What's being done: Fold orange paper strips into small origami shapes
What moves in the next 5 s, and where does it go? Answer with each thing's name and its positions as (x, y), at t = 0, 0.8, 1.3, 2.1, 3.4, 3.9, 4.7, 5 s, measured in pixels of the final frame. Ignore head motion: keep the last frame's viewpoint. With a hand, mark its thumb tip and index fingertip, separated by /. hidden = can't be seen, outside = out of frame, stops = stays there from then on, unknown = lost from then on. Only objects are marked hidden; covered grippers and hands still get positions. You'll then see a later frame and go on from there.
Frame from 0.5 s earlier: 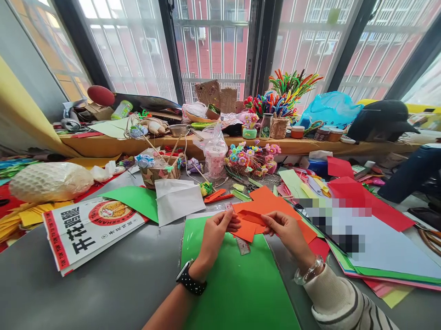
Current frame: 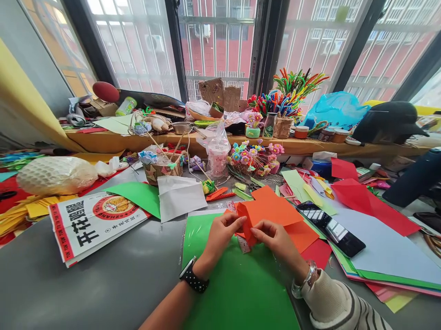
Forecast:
folded orange paper strip: (247, 225) (251, 239) (250, 242) (252, 245) (247, 230) (246, 229) (251, 232) (251, 233)
left hand: (247, 218)/(246, 222) (254, 227)/(253, 237) (254, 231)/(253, 241) (255, 234)/(249, 244) (252, 226)/(248, 231) (250, 224)/(249, 227) (256, 232)/(249, 243) (257, 234)/(248, 245)
right hand: (252, 230)/(253, 236) (256, 226)/(258, 234) (255, 228)/(257, 233) (254, 229)/(256, 235) (250, 234)/(254, 241) (251, 233)/(252, 246) (255, 228)/(258, 239) (254, 230)/(256, 236)

